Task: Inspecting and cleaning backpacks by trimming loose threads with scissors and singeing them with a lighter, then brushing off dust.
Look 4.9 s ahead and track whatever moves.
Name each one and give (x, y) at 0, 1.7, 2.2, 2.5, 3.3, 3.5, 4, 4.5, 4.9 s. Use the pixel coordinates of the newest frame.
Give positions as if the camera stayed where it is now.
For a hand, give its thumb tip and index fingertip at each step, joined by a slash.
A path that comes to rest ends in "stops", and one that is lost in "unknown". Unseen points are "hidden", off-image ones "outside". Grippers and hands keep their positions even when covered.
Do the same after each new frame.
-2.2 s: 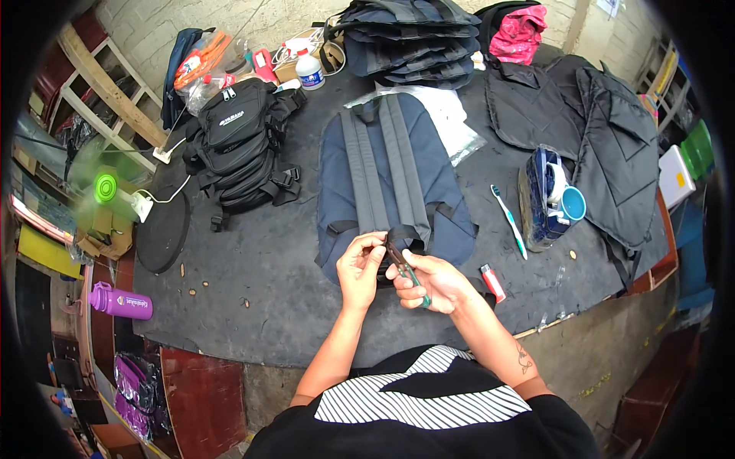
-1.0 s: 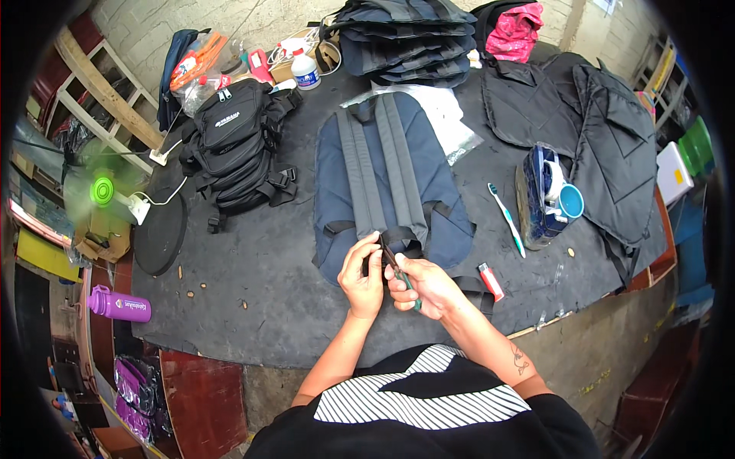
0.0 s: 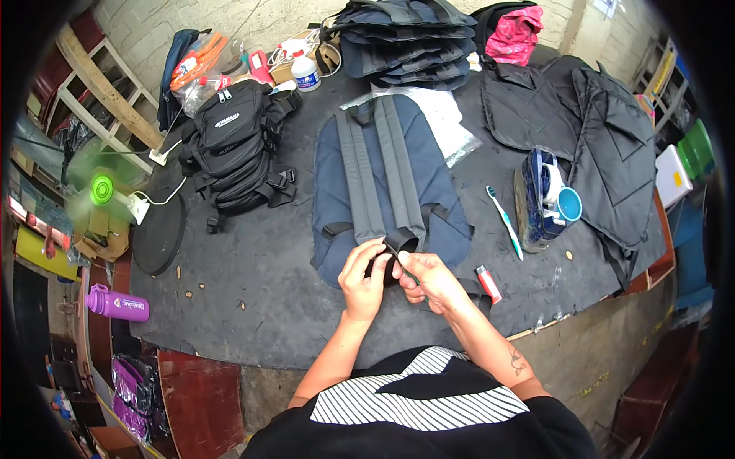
right hand: (403, 253)/(396, 274) (405, 250)/(402, 260) (402, 256)/(403, 260) (402, 253)/(405, 260) (397, 259)/(405, 263) (402, 255)/(404, 261) (401, 257)/(407, 262) (398, 266)/(383, 272) (404, 256)/(389, 276)

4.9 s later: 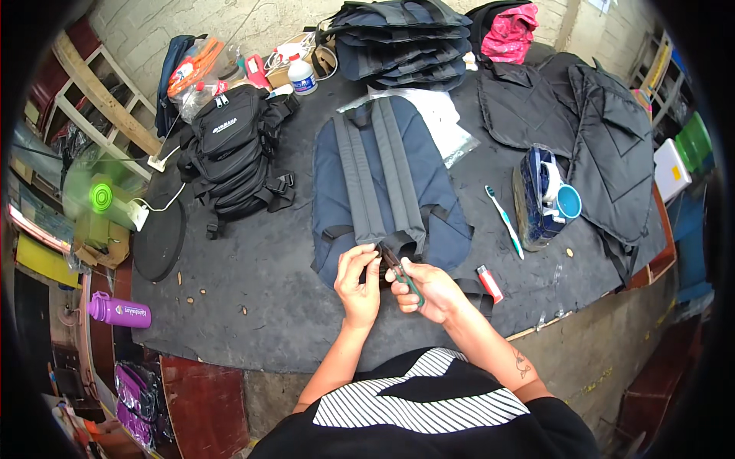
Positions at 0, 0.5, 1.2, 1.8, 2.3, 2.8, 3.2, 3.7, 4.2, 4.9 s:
green-handled thread snips: (402, 275) (400, 275) (404, 271) (431, 270) (439, 226) (473, 230) (465, 222) (438, 232) (438, 230) (478, 209)
left hand: (377, 260)/(373, 255) (378, 260)/(375, 255) (379, 261)/(379, 256) (396, 297)/(393, 295) (381, 202)/(393, 202) (381, 145)/(367, 142) (419, 238)/(429, 220) (414, 238)/(418, 235) (414, 237)/(419, 233) (410, 236)/(416, 222)
right hand: (403, 258)/(389, 278) (400, 258)/(395, 278) (402, 254)/(394, 273) (429, 244)/(420, 266) (415, 252)/(426, 233) (435, 259)/(455, 237) (447, 235)/(448, 228) (420, 229)/(422, 224) (422, 226)/(426, 224) (471, 201)/(465, 218)

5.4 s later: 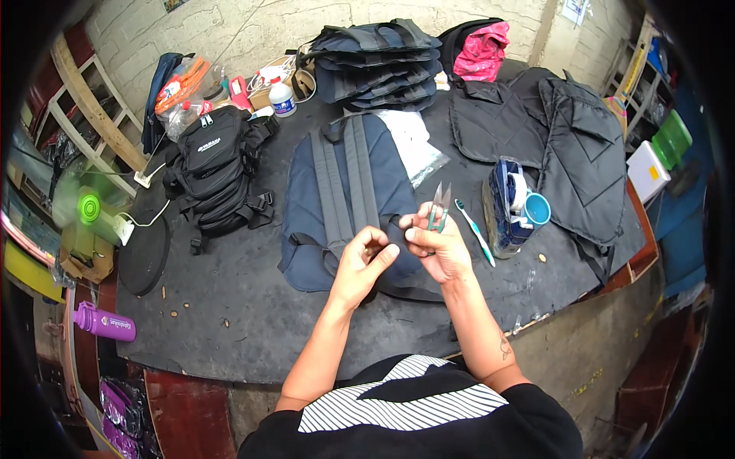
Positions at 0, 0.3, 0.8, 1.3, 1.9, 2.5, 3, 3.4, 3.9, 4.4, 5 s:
green-handled thread snips: (438, 211) (434, 212) (416, 219) (432, 223) (414, 251) (442, 234) (436, 225) (439, 260) (424, 256) (465, 249) (470, 249)
left hand: (396, 248)/(391, 250) (390, 248)/(386, 254) (390, 254)/(392, 253) (387, 251)/(391, 247) (388, 253)/(392, 247) (390, 251)/(395, 248) (395, 248)/(399, 241) (389, 249)/(397, 247) (393, 246)/(389, 248) (317, 316)/(305, 310) (288, 325)/(290, 335)
right hand: (411, 230)/(422, 214) (404, 231)/(410, 214) (398, 245)/(399, 237) (402, 237)/(405, 231) (404, 244)/(406, 240) (418, 238)/(419, 234) (416, 232)/(413, 237) (414, 244)/(414, 243) (409, 247)/(409, 243) (463, 253)/(475, 241) (333, 360)/(324, 354)

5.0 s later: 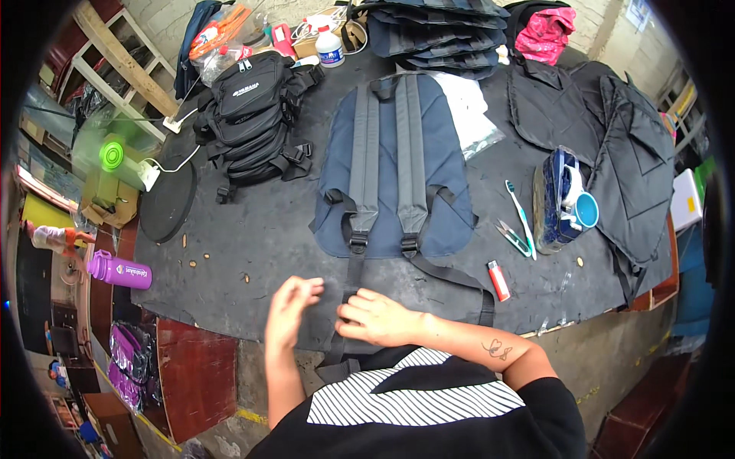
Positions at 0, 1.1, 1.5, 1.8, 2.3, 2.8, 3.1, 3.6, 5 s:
teal and white toothbrush: (523, 219) (523, 219) (523, 219) (523, 219) (523, 219) (523, 219) (520, 209) (456, 220) (409, 186)
left hand: (312, 291)/(313, 301) (336, 190)/(333, 176) (375, 284)/(381, 283) (331, 253)/(325, 238) (341, 249)/(336, 245) (305, 342)/(304, 331) (337, 261)/(341, 251) (409, 257)/(397, 227) (441, 263)/(433, 228)
right hand: (354, 333)/(346, 325) (407, 339)/(402, 335) (343, 213)/(348, 202) (334, 219)/(346, 221) (344, 251)/(345, 221) (470, 208)/(478, 189) (527, 217)/(530, 209) (478, 246)/(466, 225) (411, 204)/(413, 189)

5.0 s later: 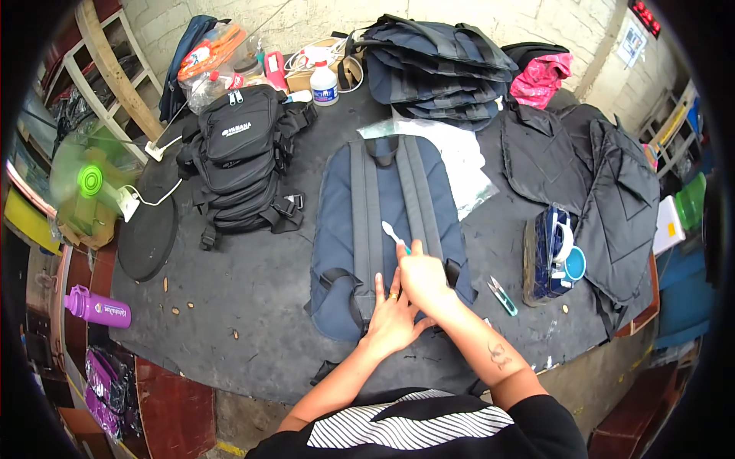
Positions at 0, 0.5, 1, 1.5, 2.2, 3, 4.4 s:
navy backpack panel with grey straps: (390, 235) (383, 233) (385, 232) (388, 230) (388, 230) (380, 247) (384, 246)
teal and white toothbrush: (405, 247) (416, 202) (357, 188) (356, 188) (344, 236) (425, 253) (414, 189)
right hand: (405, 264)/(408, 247) (435, 226)/(421, 205) (354, 188)/(356, 187) (354, 196)/(355, 194) (350, 243)/(350, 236) (428, 255)/(430, 245) (392, 196)/(391, 198)

